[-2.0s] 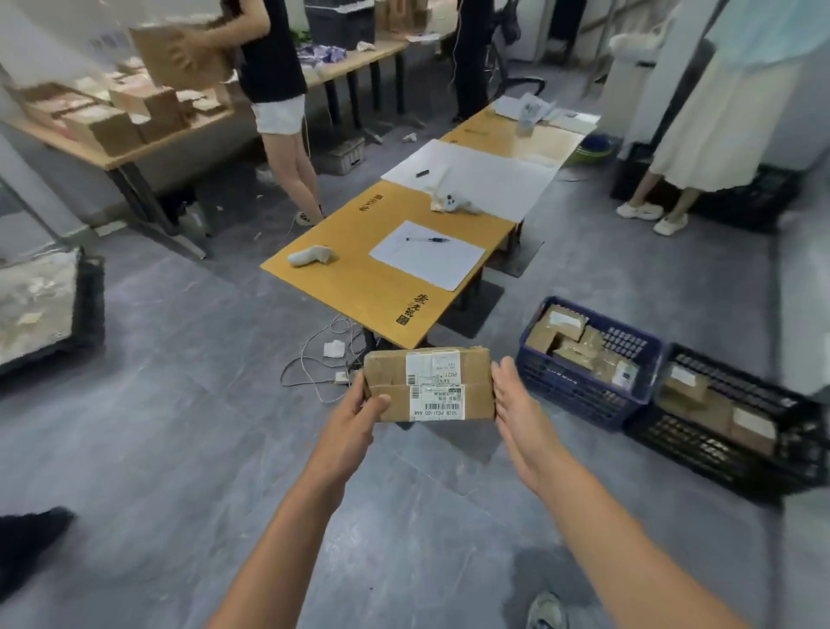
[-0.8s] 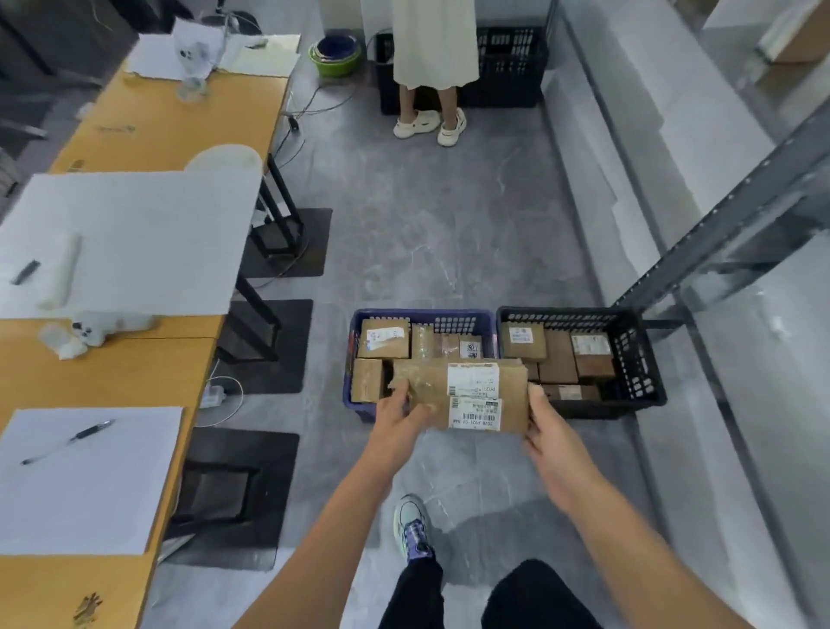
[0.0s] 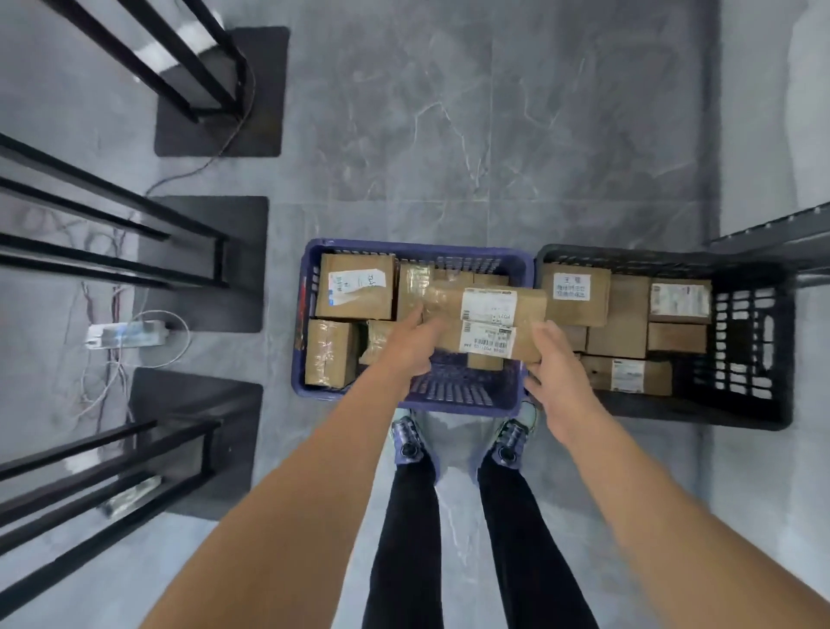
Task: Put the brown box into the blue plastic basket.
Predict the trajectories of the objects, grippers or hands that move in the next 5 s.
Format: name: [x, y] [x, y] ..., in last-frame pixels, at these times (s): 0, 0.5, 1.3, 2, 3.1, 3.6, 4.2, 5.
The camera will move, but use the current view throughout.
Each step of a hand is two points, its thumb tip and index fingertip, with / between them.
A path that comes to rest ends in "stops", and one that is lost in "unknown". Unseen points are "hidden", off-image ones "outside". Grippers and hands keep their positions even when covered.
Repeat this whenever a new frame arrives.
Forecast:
brown box with white shipping label: [485, 322] [476, 294] [474, 287] [475, 284] [474, 286] [474, 286] [474, 286] hidden
left hand: [452, 318]/[426, 303] [451, 287]/[442, 281] [457, 285]/[449, 283] [471, 289]/[460, 296] [395, 207]/[397, 214] outside unknown
right hand: [535, 321]/[534, 317] [498, 293]/[507, 286] [484, 293]/[505, 286] [481, 307]/[480, 300] [522, 195]/[513, 209] unknown

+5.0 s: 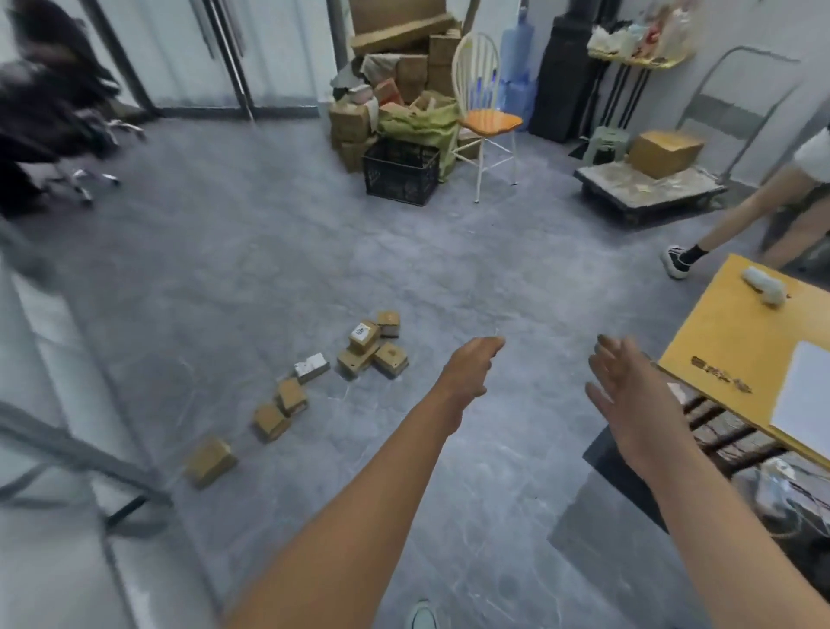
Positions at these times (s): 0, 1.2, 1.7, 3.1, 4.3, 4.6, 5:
square brown cardboard box: [209, 460] [209, 460] [209, 460] [209, 460] [198, 358] [203, 291] [232, 235]
left hand: [500, 339]/[503, 347] [226, 453]/[239, 456] [113, 439]/[132, 446] [179, 445]/[180, 457] [162, 351]/[180, 355] [166, 279]/[186, 285] [200, 215]/[221, 225]
right hand: [619, 336]/[597, 332] [310, 362]/[305, 366] [189, 360]/[201, 369] [207, 420]/[224, 430] [208, 331]/[210, 345] [219, 266]/[221, 281] [246, 218]/[243, 229]

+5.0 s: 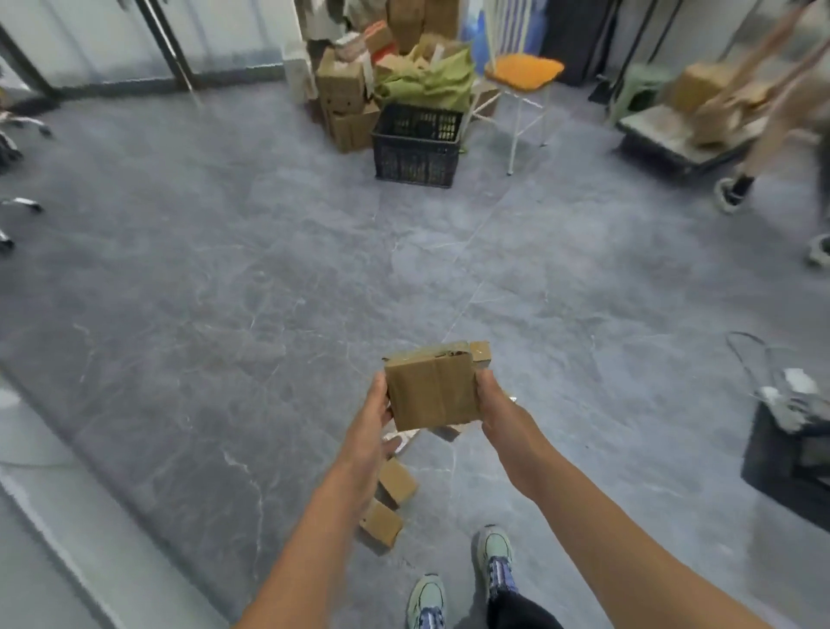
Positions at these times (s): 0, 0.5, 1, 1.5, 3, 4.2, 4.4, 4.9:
square brown cardboard box: [432, 386] [704, 418] outside outside outside outside outside outside
left hand: [382, 372]/[406, 371] [680, 367]/[676, 377] outside outside outside outside outside outside
right hand: [479, 367]/[457, 376] outside/[756, 423] outside outside outside outside outside outside

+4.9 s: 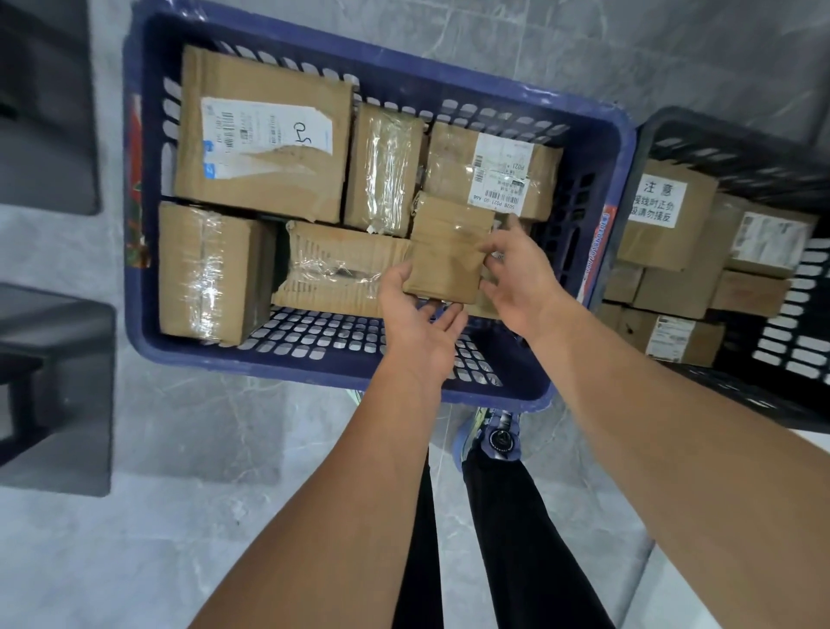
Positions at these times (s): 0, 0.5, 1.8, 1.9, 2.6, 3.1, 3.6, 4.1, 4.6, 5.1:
left hand: [422, 264]/[435, 282] [398, 256]/[428, 271] unknown
right hand: [476, 259]/[505, 219] [566, 218]/[547, 221] unknown

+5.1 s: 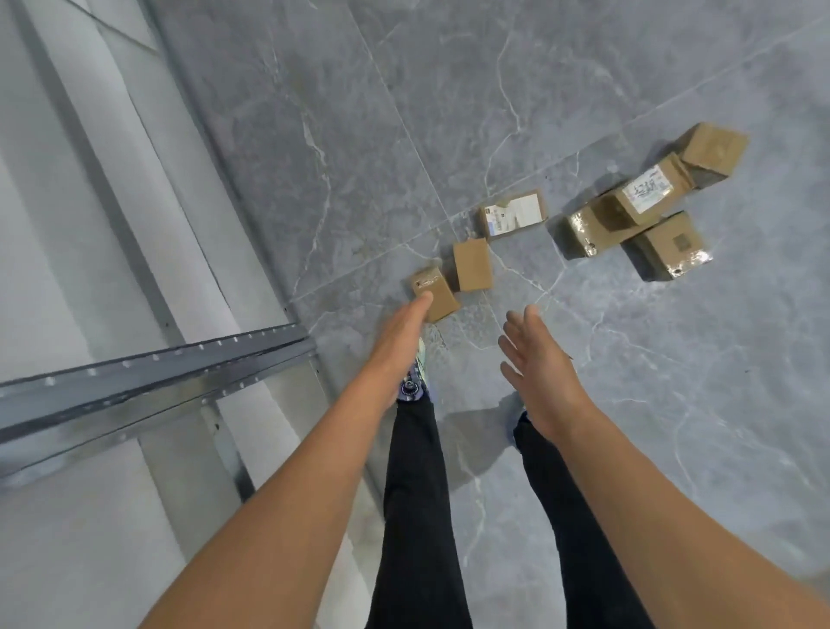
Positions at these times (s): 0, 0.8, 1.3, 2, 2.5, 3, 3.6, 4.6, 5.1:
brown box with glossy yellowish tape: [436, 293] [435, 297] [458, 267] outside hidden hidden hidden outside outside
left hand: [427, 295]/[437, 302] [428, 253]/[427, 268] [428, 219]/[436, 239] unknown
right hand: [529, 310]/[511, 314] [463, 287]/[461, 299] [511, 249]/[491, 257] unknown

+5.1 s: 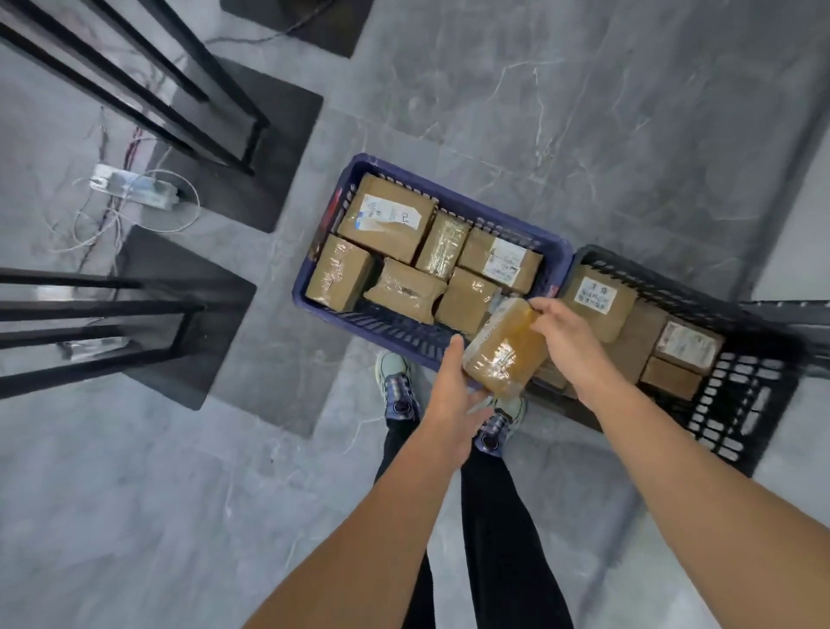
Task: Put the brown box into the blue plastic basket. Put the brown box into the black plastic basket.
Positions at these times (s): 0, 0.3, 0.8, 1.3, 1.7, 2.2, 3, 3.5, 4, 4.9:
brown box with glossy yellowish tape: [507, 346] [501, 329] [501, 319] [497, 317] [502, 311] [502, 319] [502, 319] [502, 319] hidden hidden
left hand: [463, 336]/[478, 354] [465, 314]/[478, 337] [467, 304]/[480, 327] [463, 304]/[472, 326] [463, 306]/[476, 320] [446, 270]/[455, 286] unknown
right hand: [534, 319]/[520, 303] [514, 300]/[503, 290] [505, 295]/[505, 284] [505, 312]/[510, 309] [492, 326]/[500, 321] [496, 265]/[501, 254] unknown

